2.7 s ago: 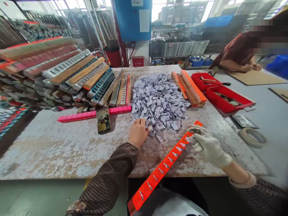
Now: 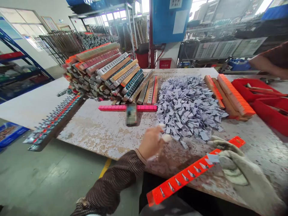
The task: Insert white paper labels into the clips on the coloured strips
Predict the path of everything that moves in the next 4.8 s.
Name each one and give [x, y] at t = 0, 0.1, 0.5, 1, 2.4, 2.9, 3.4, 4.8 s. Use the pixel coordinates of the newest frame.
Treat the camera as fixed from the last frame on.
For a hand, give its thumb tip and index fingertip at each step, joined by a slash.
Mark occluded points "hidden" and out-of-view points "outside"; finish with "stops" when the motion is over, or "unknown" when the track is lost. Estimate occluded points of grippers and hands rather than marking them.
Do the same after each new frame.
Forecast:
orange clip strip: hidden [195, 167] [195, 167] [195, 167] [179, 176] [179, 179] [179, 179] [189, 170]
white paper label: hidden hidden hidden hidden [186, 145] [216, 163] [231, 197] [216, 152]
left hand: [164, 137]/[162, 134] [151, 129]/[150, 125] [132, 110]/[128, 106] [157, 121]/[157, 120] [184, 149]/[182, 143] [221, 170]/[210, 169] [233, 206]/[207, 196] [192, 182]/[190, 169]

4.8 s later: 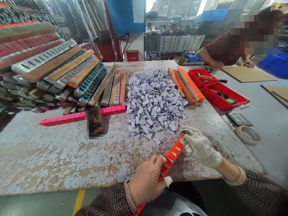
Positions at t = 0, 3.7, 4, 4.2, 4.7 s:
orange clip strip: [164, 169] [176, 153] [172, 161] [173, 156] [170, 162]
white paper label: hidden hidden [195, 135] [189, 134] [186, 136]
left hand: [167, 180]/[165, 167] [191, 173]/[183, 177] [181, 178]/[173, 155] [171, 174]/[172, 158] [176, 173]/[173, 160]

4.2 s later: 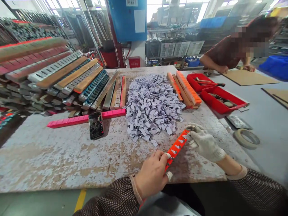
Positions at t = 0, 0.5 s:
orange clip strip: [169, 159] [167, 164]

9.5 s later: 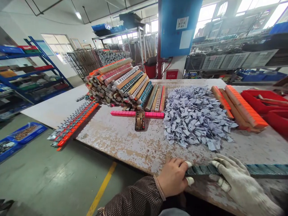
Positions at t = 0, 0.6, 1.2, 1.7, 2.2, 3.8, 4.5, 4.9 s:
teal clip strip: [241, 171] [243, 164] [238, 166] [238, 165] [239, 164] [239, 164] [234, 166] [229, 165]
white paper label: hidden hidden hidden [175, 138] [183, 145] [206, 198] [199, 181] hidden
left hand: [193, 183]/[188, 168] [188, 173]/[184, 164] [180, 138]/[178, 131] [176, 140]/[177, 133] [183, 145]/[177, 143] [212, 208]/[194, 206] [193, 192]/[187, 181] [191, 190]/[187, 182]
right hand: [214, 172]/[211, 163] [208, 176]/[203, 165] [208, 178]/[203, 167] [206, 178]/[202, 168] [203, 159]/[201, 151] unknown

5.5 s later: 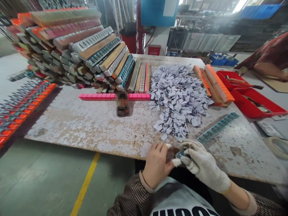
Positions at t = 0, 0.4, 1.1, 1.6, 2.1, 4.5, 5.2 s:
teal clip strip: [208, 135] [210, 136] [216, 133] [216, 133] [216, 133] [216, 133] [209, 132]
white paper label: hidden hidden [197, 158] [202, 163] [196, 151] hidden hidden
white paper label: hidden hidden hidden hidden hidden [200, 160] [191, 145]
left hand: [172, 158]/[169, 149] [162, 140]/[163, 134] [195, 158]/[183, 165] [207, 167]/[186, 173] [170, 138]/[169, 133] [201, 171]/[190, 165] [180, 165]/[176, 156]
right hand: [184, 155]/[187, 158] [199, 152]/[200, 154] [204, 147]/[195, 139] unknown

